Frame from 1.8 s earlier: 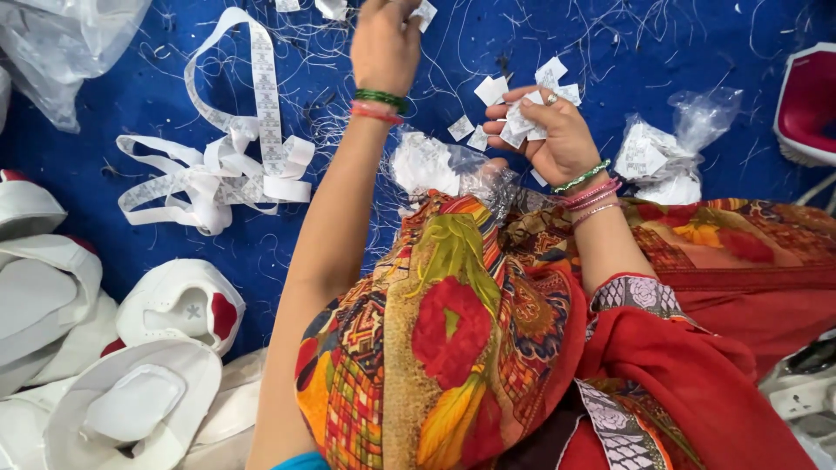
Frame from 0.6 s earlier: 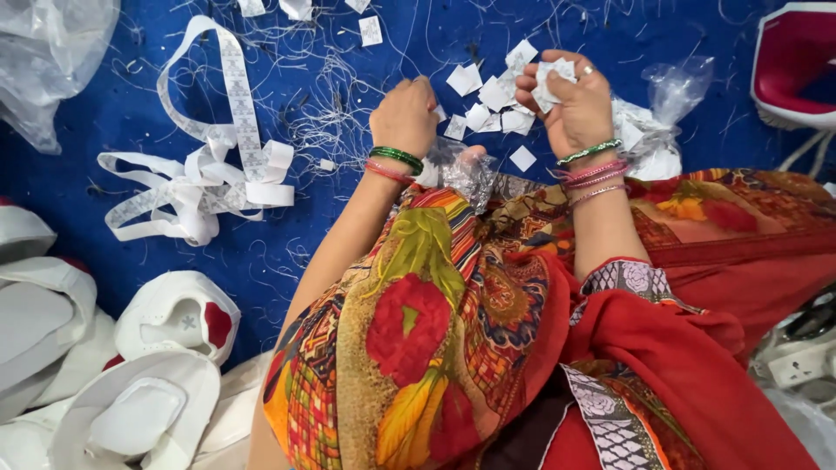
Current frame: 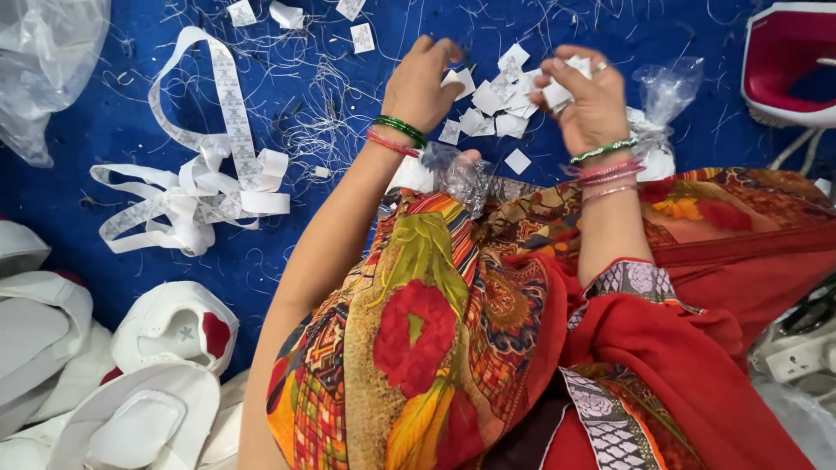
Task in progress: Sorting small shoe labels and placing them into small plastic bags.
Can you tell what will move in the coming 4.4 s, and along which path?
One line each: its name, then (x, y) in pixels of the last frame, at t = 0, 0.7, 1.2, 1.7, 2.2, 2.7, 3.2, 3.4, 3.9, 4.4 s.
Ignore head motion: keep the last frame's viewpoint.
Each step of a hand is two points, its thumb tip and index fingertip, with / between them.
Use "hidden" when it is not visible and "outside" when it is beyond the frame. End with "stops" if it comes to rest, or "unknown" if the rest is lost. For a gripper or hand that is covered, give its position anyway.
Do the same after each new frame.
stack of small white labels: (566, 82) (526, 149) (589, 142) (692, 124) (681, 123) (655, 120) (655, 119) (653, 112) (655, 119) (648, 116)
left hand: (457, 82)/(454, 59) (521, 141)/(513, 121) (531, 63)/(521, 51) outside (556, 52)/(582, 53) (574, 64)/(586, 51) (581, 102)/(583, 77) (575, 96)/(578, 79) (594, 89)/(610, 84) (606, 107)/(600, 93)
right hand: (555, 61)/(552, 54) (553, 111)/(518, 118) (586, 130)/(585, 117) (690, 118)/(696, 100) (682, 115)/(682, 100) (661, 107)/(655, 91) (683, 96)/(662, 88) (658, 111)/(659, 89) (694, 95)/(661, 95) (678, 94)/(657, 94)

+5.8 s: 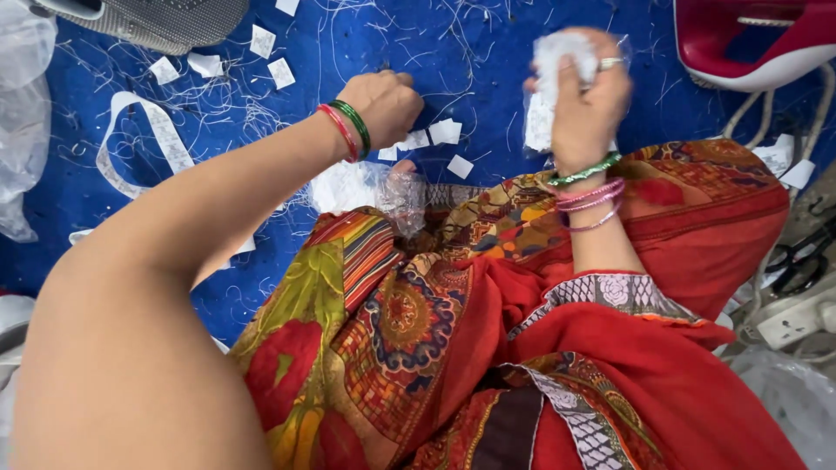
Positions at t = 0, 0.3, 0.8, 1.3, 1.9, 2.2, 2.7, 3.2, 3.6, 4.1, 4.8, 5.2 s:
stack of small white labels: (563, 63) (511, 96) (489, 109) (551, 75) (497, 97) (508, 105) (517, 89) (512, 95) (504, 106) (530, 89) (530, 74) (560, 62)
small white square label: (460, 166) (460, 166) (460, 166) (460, 166) (460, 166) (460, 166) (460, 166) (460, 166) (460, 166) (460, 166) (460, 166) (464, 138)
small white square label: (445, 132) (445, 132) (445, 132) (445, 132) (445, 132) (445, 132) (445, 132) (430, 120) hidden hidden hidden hidden
left hand: (403, 129)/(406, 118) (439, 86)/(439, 80) (480, 80)/(484, 84) unknown
right hand: (562, 55)/(565, 36) (527, 71)/(514, 70) (495, 91)/(480, 85) (546, 66)/(553, 52) (530, 58)/(490, 65) (506, 95)/(503, 74) (517, 77)/(517, 62) (507, 82)/(508, 68) (531, 62)/(491, 74) (527, 77)/(537, 58) (561, 44)/(542, 40) (564, 52)/(573, 34)

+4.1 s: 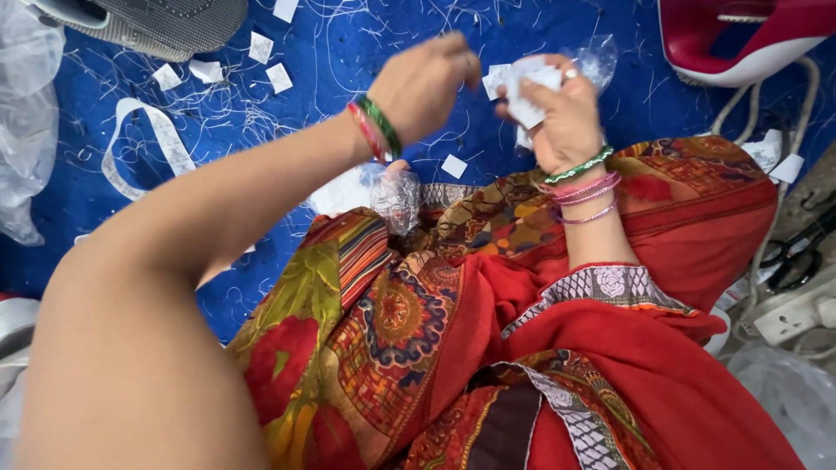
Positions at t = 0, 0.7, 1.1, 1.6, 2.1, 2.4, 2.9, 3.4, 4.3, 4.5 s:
stack of small white labels: (529, 90) (529, 75) (559, 62) (533, 76) (513, 91) (529, 83) (519, 87) (509, 93) (500, 105) (499, 109)
small clear plastic bag of labels: (366, 195) (366, 195) (366, 195) (366, 195) (366, 195) (366, 195) (366, 195) (366, 195) (369, 194) (377, 156)
small white square label: (453, 166) (453, 166) (460, 139) (468, 106) (460, 111) (460, 111) (472, 85) hidden hidden hidden
left hand: (456, 80)/(476, 85) (518, 64)/(494, 55) (470, 150)/(478, 143) (469, 107)/(472, 101) (473, 78)/(486, 64) (429, 97)/(450, 90) (468, 78)/(470, 80) (380, 152)/(384, 132) (396, 172)/(364, 157) (356, 133)/(373, 114)
right hand: (526, 79)/(536, 59) (560, 45)/(541, 41) (562, 53)/(571, 34) (542, 58)/(542, 48) (534, 65)/(521, 63) (536, 68)/(537, 55) (552, 54)/(523, 56) (517, 76)/(513, 65) (497, 70)/(493, 86) (519, 62)/(495, 78)

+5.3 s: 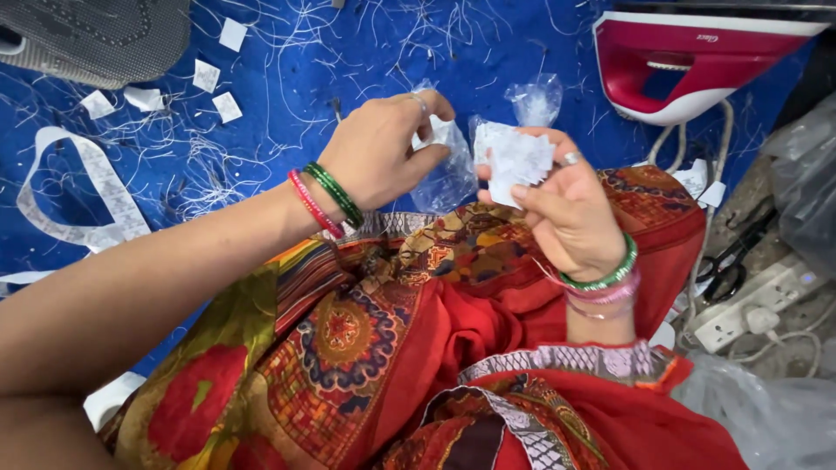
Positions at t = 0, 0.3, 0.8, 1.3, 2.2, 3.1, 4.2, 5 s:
stack of small white labels: (519, 164) (520, 208) (480, 198) (476, 194) (465, 173) (450, 161) hidden hidden
small clear plastic bag of labels: (441, 163) (442, 139) (428, 111) (423, 117) (427, 121) (413, 99) (411, 92) (420, 129)
left hand: (443, 150)/(445, 117) (463, 152)/(469, 127) (464, 165)/(477, 150) (464, 177)/(475, 162) (446, 189)/(466, 176) (435, 166)/(457, 139) (431, 163)/(449, 147) (426, 153)/(441, 135)
right hand: (516, 188)/(523, 135) (518, 227)/(520, 173) (476, 211)/(475, 175) (479, 195)/(482, 160) (462, 174)/(460, 155) (449, 172)/(448, 138) (498, 142)/(441, 130) (469, 171)/(464, 148)

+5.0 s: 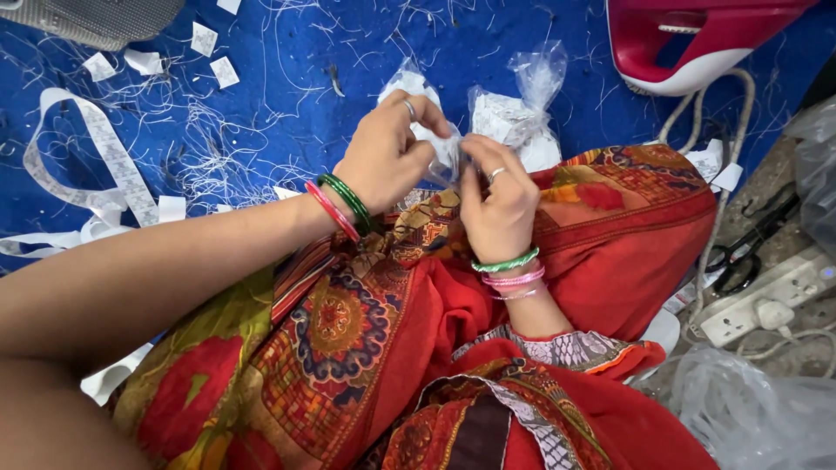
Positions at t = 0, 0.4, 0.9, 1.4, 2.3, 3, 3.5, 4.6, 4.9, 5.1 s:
small clear plastic bag of labels: (421, 120) (441, 140) (430, 143) (405, 147) (406, 149) (369, 125) (426, 199) (436, 187) (392, 149) (389, 152)
small twisted plastic bag of labels: (520, 117) (520, 117) (520, 117) (520, 117) (520, 117) (485, 120) (471, 174) (462, 157) (433, 166) (423, 173)
left hand: (425, 145)/(442, 127) (428, 183)/(460, 120) (448, 133)/(465, 142) (408, 106)/(428, 108) (416, 107)/(436, 111) (403, 114)/(409, 86) (445, 132)/(400, 67) (415, 160)/(429, 124) (377, 137)/(371, 104) (383, 128)/(382, 96)
right hand: (470, 166)/(466, 142) (477, 171)/(478, 141) (521, 150)/(498, 138) (426, 203)/(433, 155) (451, 187)/(470, 153) (494, 121)/(503, 98) (417, 184)/(411, 123) (488, 177)/(439, 112) (409, 190)/(420, 121) (490, 192)/(466, 97)

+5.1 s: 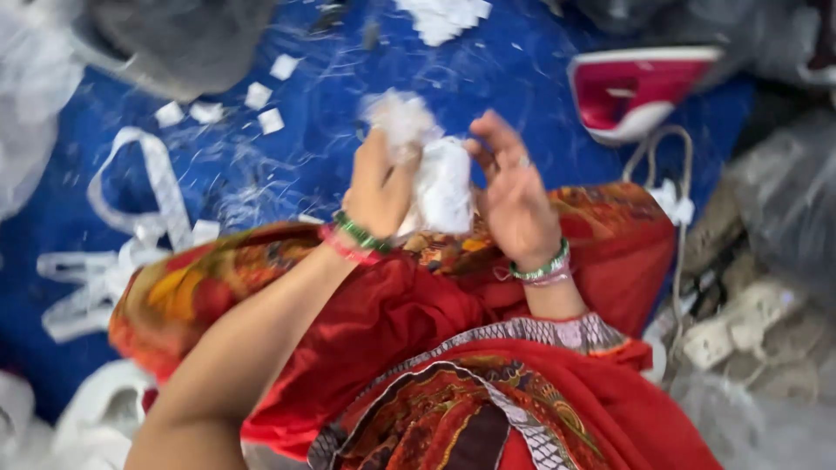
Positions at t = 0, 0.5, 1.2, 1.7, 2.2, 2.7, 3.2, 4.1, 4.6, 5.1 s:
small clear plastic bag of labels: (421, 170) (440, 178) (467, 176) (479, 170) (454, 203) (426, 239) (404, 184) (422, 216) (410, 183) (410, 183)
small twisted plastic bag of labels: (447, 185) (441, 204) (457, 193) (473, 190) (468, 195) hidden hidden (445, 230) hidden hidden
grey knit shoe uppers: (170, 42) (170, 42) (170, 42) (170, 42) (170, 42) (170, 42) (170, 42) (170, 42) (225, 34) (151, 4)
left hand: (417, 152)/(418, 128) (415, 140)/(422, 136) (411, 159)/(413, 151) (441, 171)/(446, 152) (445, 207)/(446, 184) (433, 245)/(442, 204) (406, 177)/(393, 156) (181, 358)/(212, 345) (197, 78)/outside (55, 35)/(46, 13)
right hand: (498, 184)/(480, 123) (435, 222)/(454, 164) (467, 219)/(504, 159) (463, 226)/(484, 178) (445, 240)/(449, 177) (437, 268)/(413, 190) (416, 199)/(421, 170) (439, 202)/(455, 195) (325, 178)/(328, 168) (256, 134)/(254, 128)

